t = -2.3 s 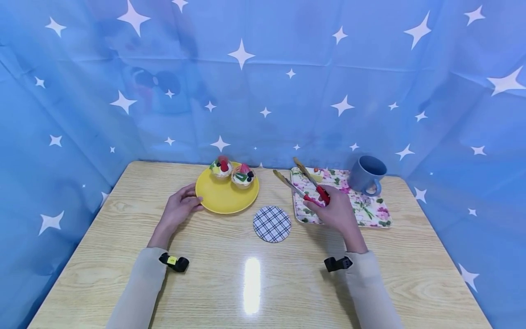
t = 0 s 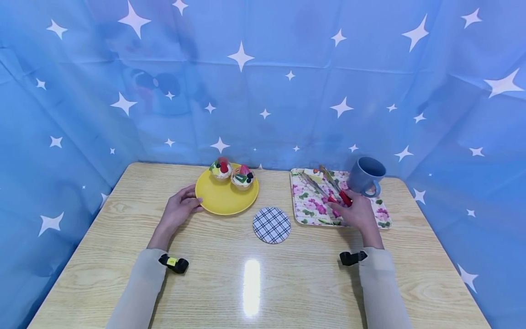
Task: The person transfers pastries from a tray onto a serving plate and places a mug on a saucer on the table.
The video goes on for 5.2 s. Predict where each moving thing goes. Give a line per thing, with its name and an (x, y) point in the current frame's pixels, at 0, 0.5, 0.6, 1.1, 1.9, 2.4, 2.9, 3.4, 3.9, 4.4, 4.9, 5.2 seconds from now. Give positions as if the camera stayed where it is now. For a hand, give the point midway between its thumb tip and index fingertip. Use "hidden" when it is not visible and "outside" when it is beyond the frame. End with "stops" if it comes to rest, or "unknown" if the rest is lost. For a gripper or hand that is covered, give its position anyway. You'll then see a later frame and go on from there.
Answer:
metal tongs with red handles: (333, 190) (334, 192) (334, 192) (332, 192) (330, 192) (324, 192) (320, 191) (313, 190) (307, 191) (301, 191) (294, 190) (289, 190)
rectangular yellow and white cake slice: (311, 175) (311, 176) (312, 176) (309, 176) (307, 174) (300, 173) (294, 170) (287, 170) (280, 169) (274, 169) (267, 169) (261, 169)
right hand: (343, 198) (343, 201) (343, 201) (342, 200) (342, 199) (335, 199) (330, 197) (323, 197) (317, 198) (311, 197) (305, 197) (300, 197)

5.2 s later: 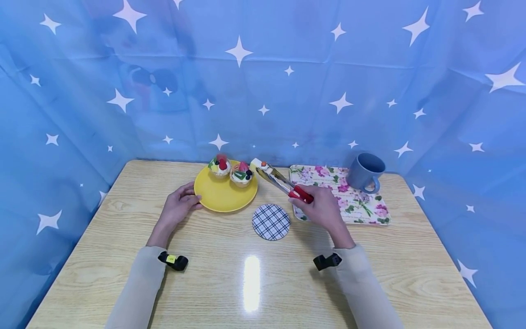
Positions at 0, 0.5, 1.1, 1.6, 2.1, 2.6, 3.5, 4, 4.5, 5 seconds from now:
metal tongs with red handles: (288, 187) (280, 187) (271, 188) (264, 189) (257, 191) (252, 194) (244, 198) stops
rectangular yellow and white cake slice: (261, 166) (251, 168) (240, 170) (234, 172) (228, 174) (223, 177) (218, 184) (216, 187) stops
right hand: (299, 194) (291, 197) (281, 197) (275, 196) (268, 197) (261, 199) (253, 203) stops

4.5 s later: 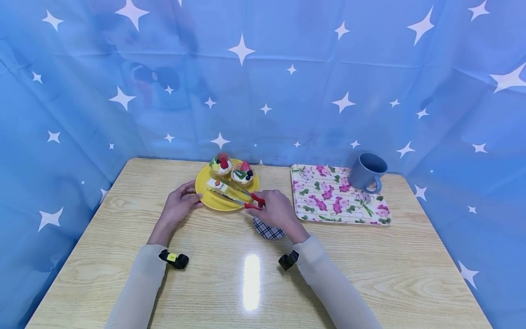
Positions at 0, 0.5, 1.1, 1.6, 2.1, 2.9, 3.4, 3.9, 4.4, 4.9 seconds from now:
metal tongs with red handles: (244, 198) (246, 199) (250, 199) (255, 197) (263, 197) (282, 194) (294, 193) (307, 195) (322, 198) (334, 204)
right hand: (254, 203) (256, 202) (259, 202) (264, 203) (272, 205) (289, 203) (301, 203) (315, 201) (331, 204) (343, 209)

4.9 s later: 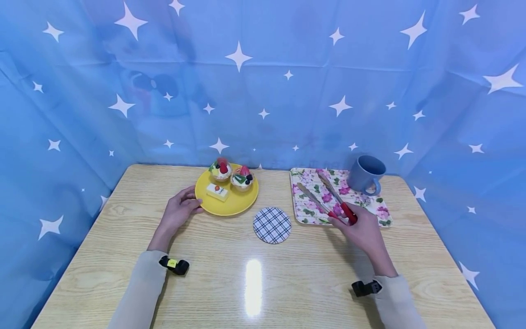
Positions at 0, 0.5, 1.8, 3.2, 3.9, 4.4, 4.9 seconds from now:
metal tongs with red handles: (334, 207) (347, 215) (368, 230) (364, 239) stops
right hand: (343, 211) (357, 218) (377, 235) (372, 243) (372, 239) (372, 236) (374, 231)

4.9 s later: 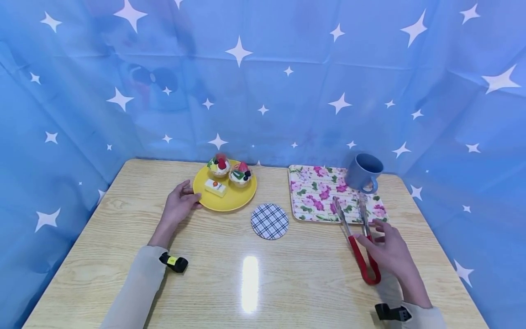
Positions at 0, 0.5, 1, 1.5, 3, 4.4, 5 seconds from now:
left hand: (200, 186) (199, 185) (203, 187) (213, 191) (258, 217) (266, 222) (266, 223)
right hand: (371, 229) (374, 221) (378, 215) (380, 209) unknown

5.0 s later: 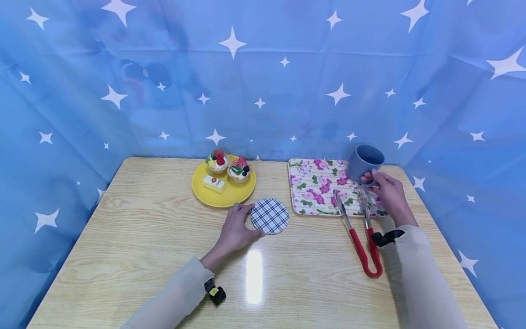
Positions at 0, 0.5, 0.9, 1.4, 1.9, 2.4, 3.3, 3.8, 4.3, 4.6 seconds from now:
blue mug: (364, 164) (365, 165) (365, 165) (365, 165) (369, 166) (371, 168) (366, 168) (362, 168) (356, 169) (351, 169)
right hand: (377, 173) (375, 173) (376, 174) (378, 174) (382, 176) (385, 176) (380, 179) (375, 181) (370, 182) (367, 184)

